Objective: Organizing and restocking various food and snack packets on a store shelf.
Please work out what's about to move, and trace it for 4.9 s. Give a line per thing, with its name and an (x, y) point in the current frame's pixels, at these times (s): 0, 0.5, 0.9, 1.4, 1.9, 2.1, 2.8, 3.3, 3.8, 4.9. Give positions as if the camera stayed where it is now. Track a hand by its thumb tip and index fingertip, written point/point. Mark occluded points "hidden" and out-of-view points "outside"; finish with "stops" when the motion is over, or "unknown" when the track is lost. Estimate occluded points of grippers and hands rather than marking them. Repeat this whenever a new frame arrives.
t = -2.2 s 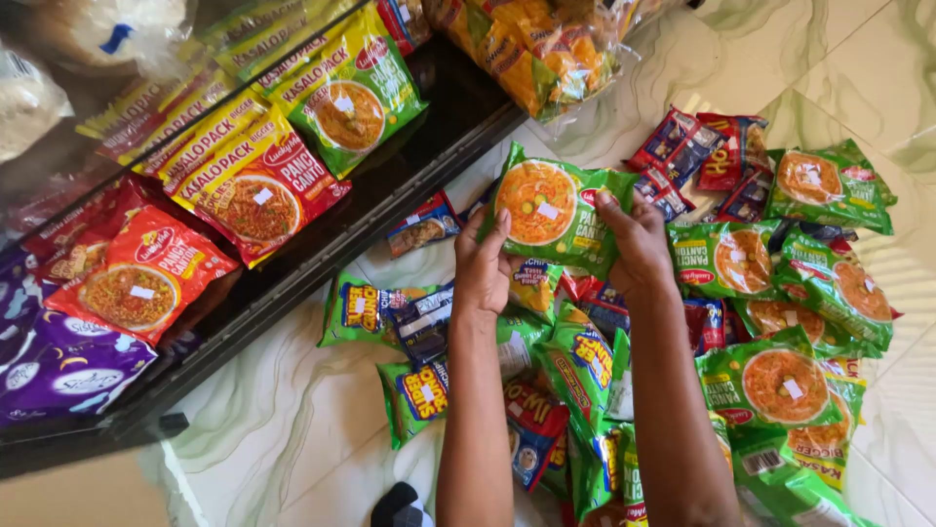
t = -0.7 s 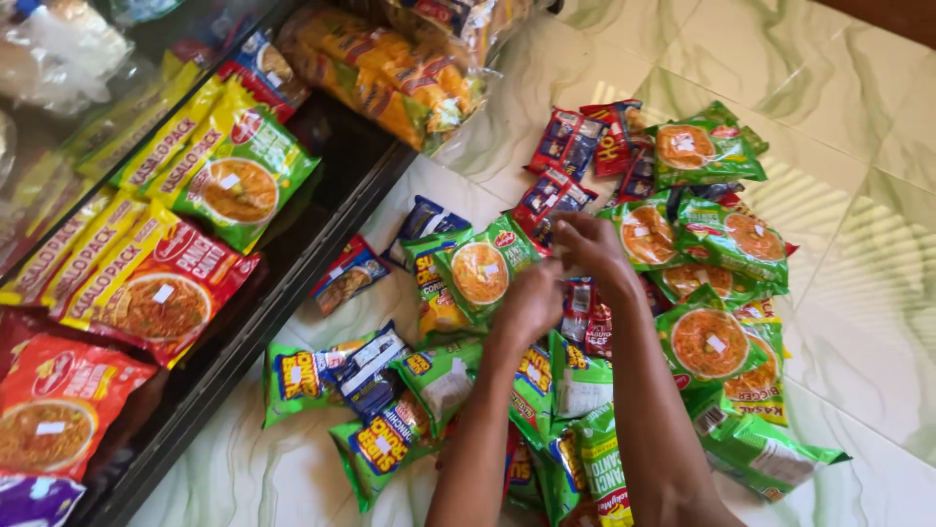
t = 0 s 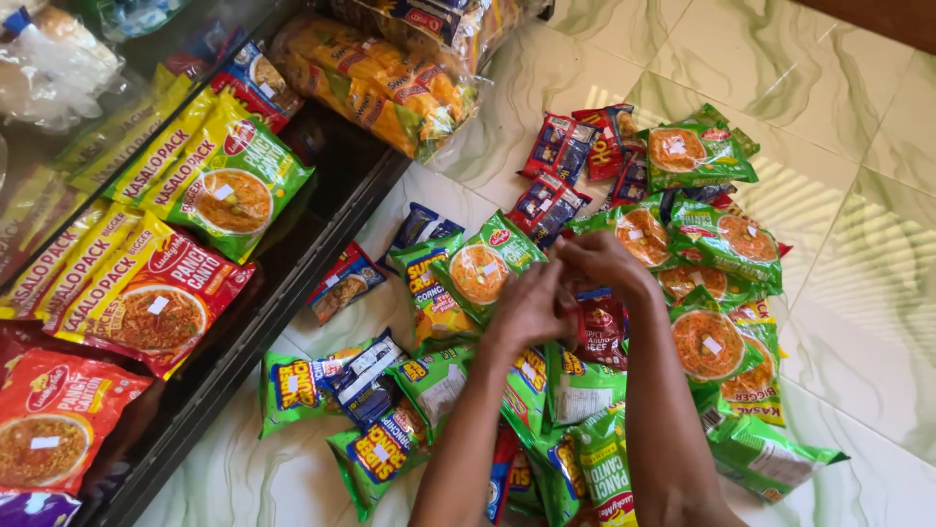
red and blue Ho-Mi noodle packet: (567, 300) (474, 255) (457, 269) (444, 283) (447, 284) (443, 285) (430, 263) (398, 249) (422, 212) (361, 193)
left hand: (578, 325)/(558, 251) (429, 240)/(449, 221) (421, 246)/(437, 248) (411, 254)/(422, 256) (393, 254)/(419, 262) (389, 255)/(415, 260) (400, 255)/(423, 267) (375, 259)/(388, 248) (425, 285)/(416, 251) (367, 239)/(347, 229)
right hand: (559, 243)/(560, 263) (499, 256)/(493, 251) (478, 232)/(471, 234) (452, 246)/(458, 235) (475, 217)/(469, 240) (486, 204)/(463, 231) (469, 220)/(451, 249) (458, 249)/(448, 245) (478, 228)/(467, 217) (419, 211)/(412, 183)

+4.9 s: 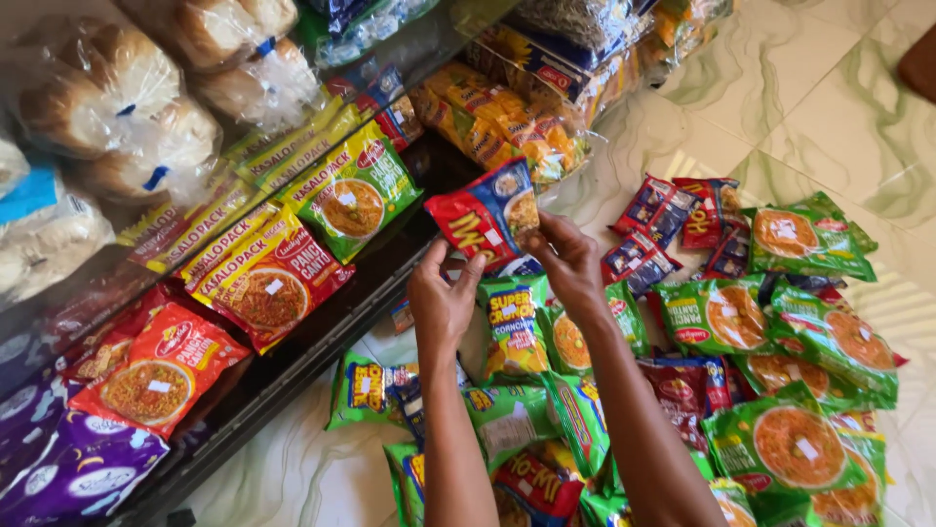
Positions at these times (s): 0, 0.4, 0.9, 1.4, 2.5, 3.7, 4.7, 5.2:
red and blue Ho-Mi noodle packet: (487, 215) (443, 164) (426, 149) (416, 128) (372, 110) (389, 119) stops
left hand: (485, 255)/(468, 244) (445, 206)/(424, 194) (424, 182)/(409, 174) (422, 173)/(388, 151) (415, 166)/(385, 140) (403, 165)/(385, 149) (332, 301)/(321, 288) (333, 292)/(318, 283)
right hand: (529, 240)/(527, 214) (484, 191)/(489, 170) (459, 180)/(466, 155) (442, 172)/(450, 142) (401, 161)/(398, 144) (403, 156)/(399, 156) (369, 256)/(365, 229) (365, 253)/(356, 232)

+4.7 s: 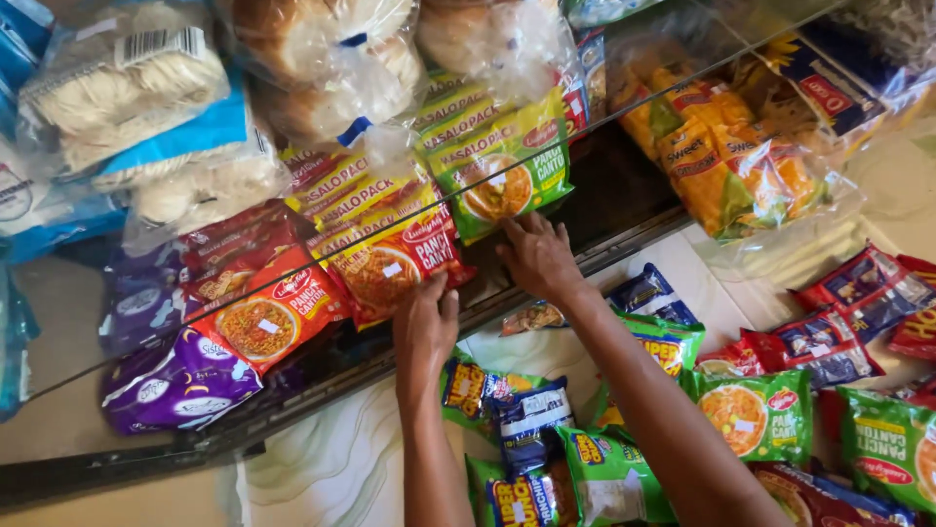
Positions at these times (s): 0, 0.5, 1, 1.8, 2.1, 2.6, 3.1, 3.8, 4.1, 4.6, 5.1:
red and blue Ho-Mi noodle packet: (813, 348) (813, 348) (813, 348) (813, 348) (813, 348) (813, 348) (778, 319) (812, 321) (807, 309) (791, 327) (745, 339)
large green and yellow Kasalo Pack noodle packet: (505, 173) (492, 176) (493, 176) (546, 207) stops
left hand: (452, 290)/(443, 272) (453, 279)/(438, 263) (480, 277)/(466, 264) (616, 265)/(606, 230) (723, 297)/(717, 257) (793, 341)/(785, 304) (795, 371)/(792, 336) (810, 357)/(784, 314) (810, 325)/(788, 302) (713, 311)/(728, 316) (692, 295)/(699, 306)
right hand: (499, 250)/(503, 219) (495, 245)/(491, 220) (498, 258)/(493, 234) (627, 247)/(625, 217) (752, 259)/(756, 234) (811, 312)/(820, 294) (803, 326)/(811, 317) (797, 326)/(818, 326) (798, 316)/(820, 316) (730, 373)/(737, 363) (808, 303)/(773, 315)

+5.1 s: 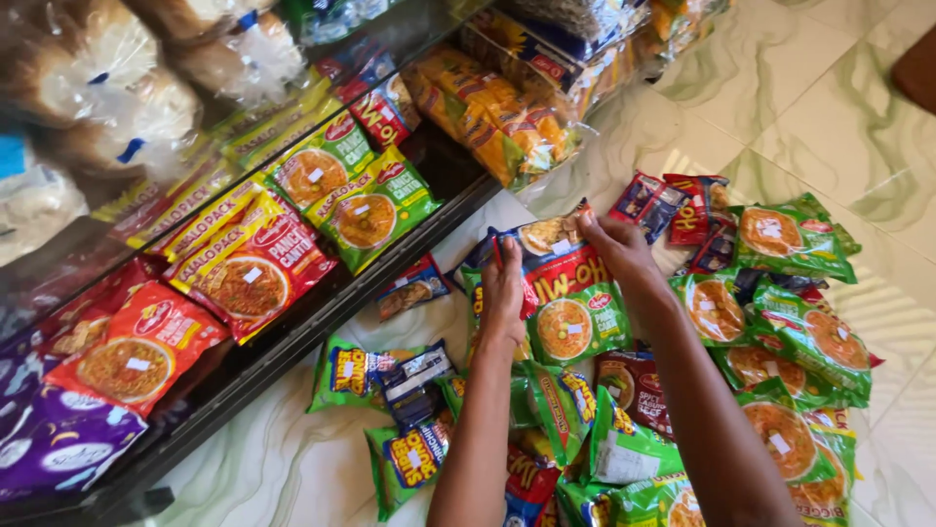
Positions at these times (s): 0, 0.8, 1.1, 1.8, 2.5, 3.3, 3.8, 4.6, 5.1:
red and blue Ho-Mi noodle packet: (550, 261) (542, 267) (541, 266) (522, 233) (524, 281) (539, 281) (513, 249) (529, 263) (533, 263)
left hand: (511, 240)/(526, 249) (488, 245)/(503, 256) (485, 251)/(500, 262) (479, 256)/(488, 248) (509, 255)/(519, 276) (514, 257)/(527, 250) (459, 246)/(472, 235) (472, 252)/(471, 254) (475, 256)/(475, 261)
right hand: (582, 219)/(571, 238) (583, 219)/(581, 228) (584, 214)/(581, 228) (577, 226)/(573, 223) (552, 242)/(552, 238) (550, 236)/(548, 224) (569, 232)/(550, 235) (580, 225)/(573, 238) (584, 221)/(575, 229)

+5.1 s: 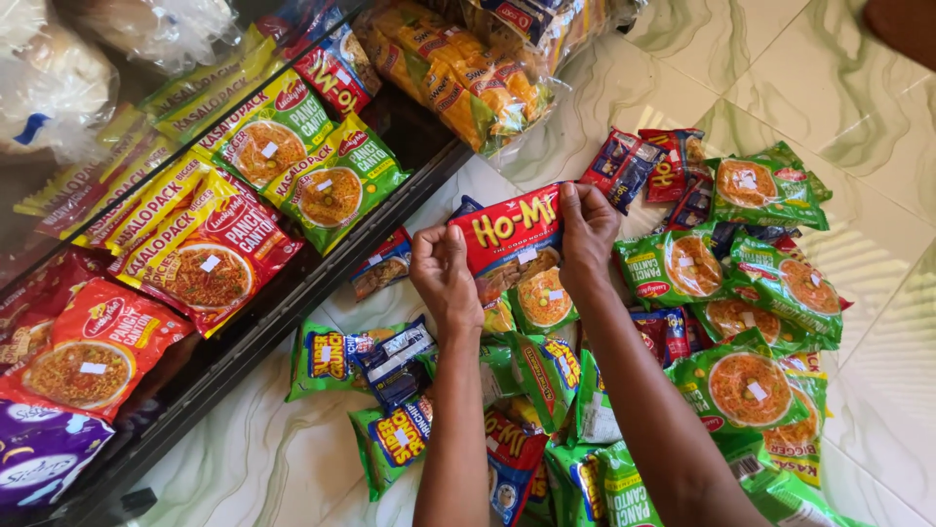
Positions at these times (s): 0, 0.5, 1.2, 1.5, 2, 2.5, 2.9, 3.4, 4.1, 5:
red and blue Ho-Mi noodle packet: (512, 240) (501, 239) (497, 202) (464, 169) (463, 160) (438, 153) (404, 104) (368, 80) (355, 57) (352, 83)
left hand: (453, 230)/(453, 235) (463, 233)/(469, 226) (484, 214)/(476, 197) (465, 178)/(454, 160) (453, 203)/(420, 154) (422, 185)/(404, 162) (409, 162)/(374, 122) (387, 143)/(348, 111) (388, 134)/(353, 95) (395, 222)/(358, 157)
right hand: (569, 185)/(560, 195) (562, 187)/(566, 200) (572, 185)/(576, 173) (505, 192)/(504, 164) (496, 189)/(504, 149) (465, 178)/(481, 146) (439, 130)/(457, 100) (400, 113)/(420, 74) (389, 124)/(390, 76) (412, 143)/(409, 118)

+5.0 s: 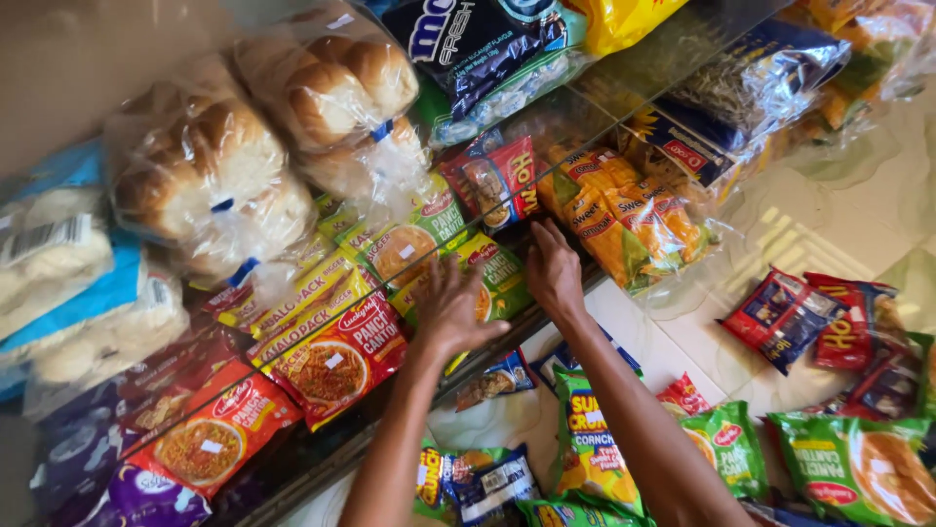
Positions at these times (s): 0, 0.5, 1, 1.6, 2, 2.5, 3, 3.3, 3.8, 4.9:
large green and yellow Kasalo Pack noodle packet: (475, 285) (458, 306) (445, 294) (432, 262) (423, 256) (424, 268) (416, 286) stops
green Super Crunch snack bag: (436, 480) (436, 480) (436, 480) (436, 480) (436, 480) (436, 480) (436, 480) (436, 480) (436, 480) (467, 439)
dark blue snack packet: (494, 487) (494, 487) (494, 487) (494, 487) (494, 487) (494, 487) (494, 487) (494, 487) hidden (529, 446)
green snack bag with white label: outside outside outside outside outside outside outside outside outside (603, 502)
green Super Crunch snack bag: outside outside outside outside outside outside outside outside outside (698, 502)
left hand: (506, 330)/(477, 256) (431, 306)/(405, 286) (443, 327)/(355, 270) (432, 300)/(363, 254) (416, 315)/(415, 264) (444, 316)/(453, 286) (491, 305)/(496, 279) (561, 333)/(567, 311) outside/(680, 468) outside/(526, 482)
right hand: (535, 247)/(536, 221) (493, 286)/(508, 250) (496, 288)/(505, 230) (460, 270)/(490, 216) (460, 275)/(494, 214) (540, 276)/(567, 235) (613, 281)/(631, 252) (651, 329)/(654, 300) (693, 458)/(674, 399) outside

